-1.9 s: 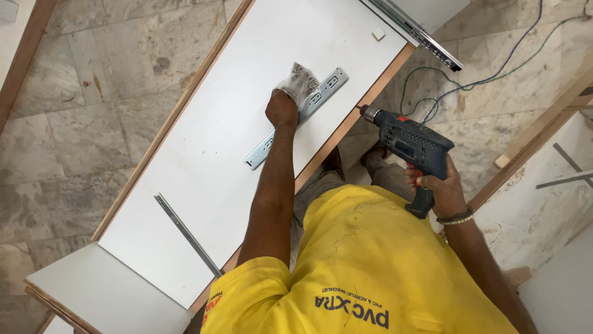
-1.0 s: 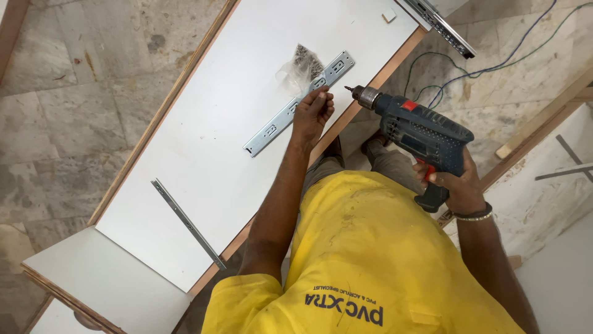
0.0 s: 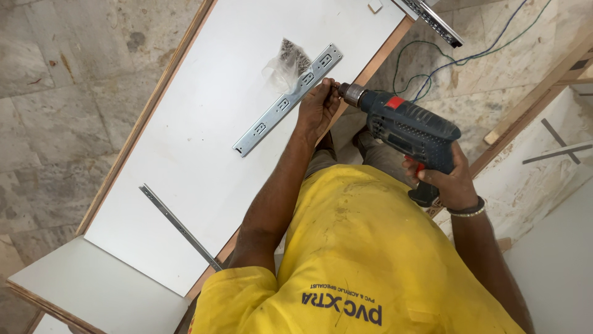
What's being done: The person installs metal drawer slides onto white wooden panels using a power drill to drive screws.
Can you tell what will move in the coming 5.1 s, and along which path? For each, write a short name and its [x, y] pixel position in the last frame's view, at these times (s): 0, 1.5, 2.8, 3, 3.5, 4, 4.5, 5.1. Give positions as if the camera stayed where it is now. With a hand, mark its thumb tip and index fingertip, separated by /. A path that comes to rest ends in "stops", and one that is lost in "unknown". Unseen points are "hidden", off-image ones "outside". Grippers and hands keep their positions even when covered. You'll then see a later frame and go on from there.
dark blue power drill with red switch: [410, 130] [344, 101] [337, 98] [339, 99] [345, 99] [351, 95] [372, 87] [376, 84]
left hand: [325, 80]/[334, 85] [328, 143]/[310, 106] [342, 135]/[326, 105] [344, 135]/[328, 105] [350, 133]/[334, 105] [355, 129]/[342, 105] [358, 116]/[358, 102] [358, 109]/[361, 94]
right hand: [421, 172]/[427, 134] [388, 96]/[358, 95] [426, 34]/[442, 18] [433, 35]/[447, 12] [443, 43]/[449, 14] [432, 56]/[443, 28] [384, 79]/[387, 76] [395, 76]/[394, 74]

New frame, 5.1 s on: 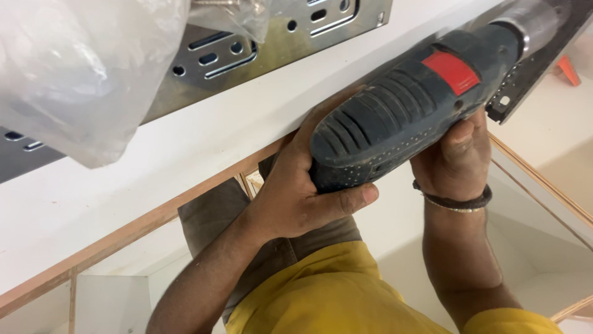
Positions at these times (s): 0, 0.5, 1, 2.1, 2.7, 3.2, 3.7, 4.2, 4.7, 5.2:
dark blue power drill with red switch: [417, 109] [418, 110] [421, 107] [426, 114] [394, 115] [402, 120] [406, 118] [388, 122] [409, 109] [374, 143]
small silver screw: hidden hidden hidden hidden hidden hidden hidden hidden outside [554, 23]
left hand: [374, 195]/[358, 93] [375, 196]/[354, 99] [378, 196]/[355, 100] [410, 195]/[368, 101] [387, 188]/[353, 98] [396, 194]/[359, 104] [399, 192]/[362, 101] [386, 198]/[344, 107] [382, 184]/[352, 91] [341, 221]/[319, 125]
right hand: [469, 131]/[436, 85] [468, 136]/[440, 81] [471, 132]/[443, 90] outside outside outside outside outside outside/[568, 9] [564, 39]/[528, 48]

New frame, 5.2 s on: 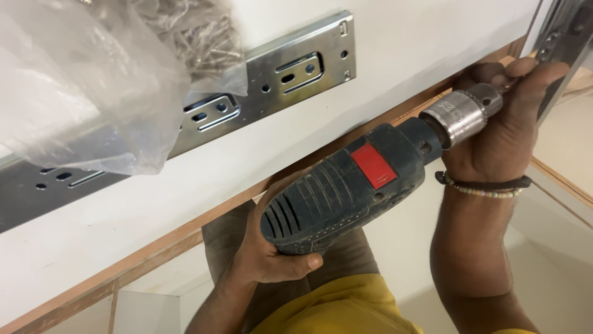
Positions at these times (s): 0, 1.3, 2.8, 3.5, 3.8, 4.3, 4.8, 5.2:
dark blue power drill with red switch: [350, 188] [388, 162] [395, 154] [395, 154] [393, 155] [396, 153] [396, 154] [396, 158]
small silver screw: [530, 71] [563, 39] [570, 35] [565, 36] [563, 38] hidden hidden hidden
left hand: [317, 258]/[305, 174] [348, 233]/[334, 150] [354, 226]/[341, 145] [357, 228]/[342, 146] [353, 226]/[341, 143] [355, 227]/[340, 145] [355, 227]/[340, 146] [367, 232]/[347, 141]
right hand: [546, 83]/[508, 94] [539, 92]/[515, 70] [547, 87]/[525, 57] [543, 86]/[519, 58] [540, 88]/[518, 61] [542, 88]/[521, 61] [541, 89]/[519, 66] [529, 113]/[494, 104]

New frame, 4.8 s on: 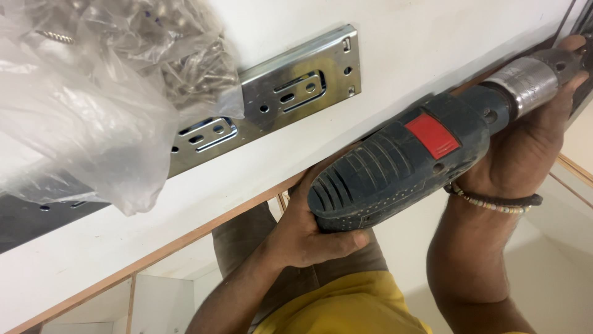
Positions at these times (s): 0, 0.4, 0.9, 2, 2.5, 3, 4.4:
dark blue power drill with red switch: [408, 161] [407, 166] [403, 168] [410, 158] [406, 153] [385, 164] [420, 162]
left hand: [362, 238]/[348, 152] [374, 248]/[355, 149] [391, 244]/[373, 146] [397, 235]/[372, 145] [396, 232]/[376, 155] [402, 235]/[382, 156] [419, 232]/[397, 157]
right hand: [572, 93]/[547, 65] [556, 119]/[517, 107] [587, 152]/[553, 141] [574, 165]/[551, 130] [376, 247]/[348, 210] [368, 227]/[343, 210] [337, 268]/[337, 231]

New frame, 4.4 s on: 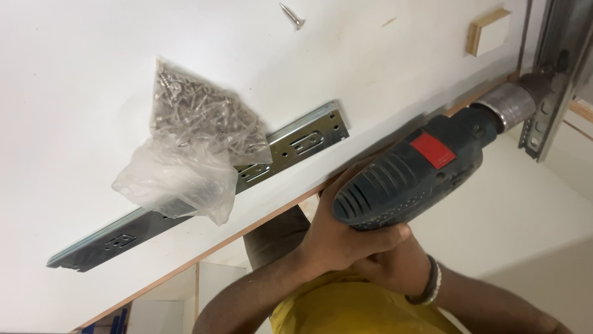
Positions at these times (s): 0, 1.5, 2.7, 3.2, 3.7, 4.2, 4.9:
dark blue power drill with red switch: [415, 172] outside outside outside outside outside outside
left hand: [401, 231]/[390, 172] outside outside outside [2, 82]/outside outside outside
right hand: [354, 257]/[353, 228] [160, 70]/[158, 59] unknown

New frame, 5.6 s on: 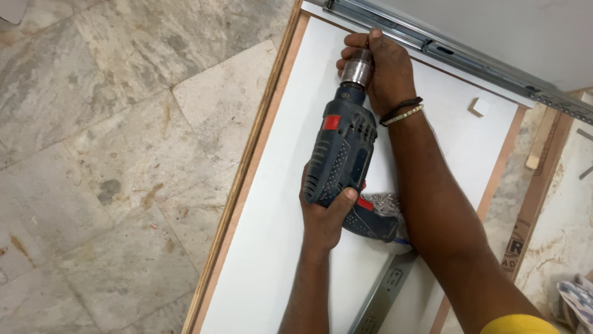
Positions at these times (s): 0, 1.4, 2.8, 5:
dark blue power drill with red switch: [340, 153] [342, 153] [343, 136] [349, 125]
small silver screw: [370, 35] [378, 24] [373, 20] hidden
left hand: [354, 186]/[337, 158] [355, 189]/[338, 159] [346, 168]/[337, 146] [342, 158]/[336, 136]
right hand: [378, 28]/[351, 41] [386, 33]/[346, 49] [348, 52]/[346, 59] [368, 63]/[362, 72]

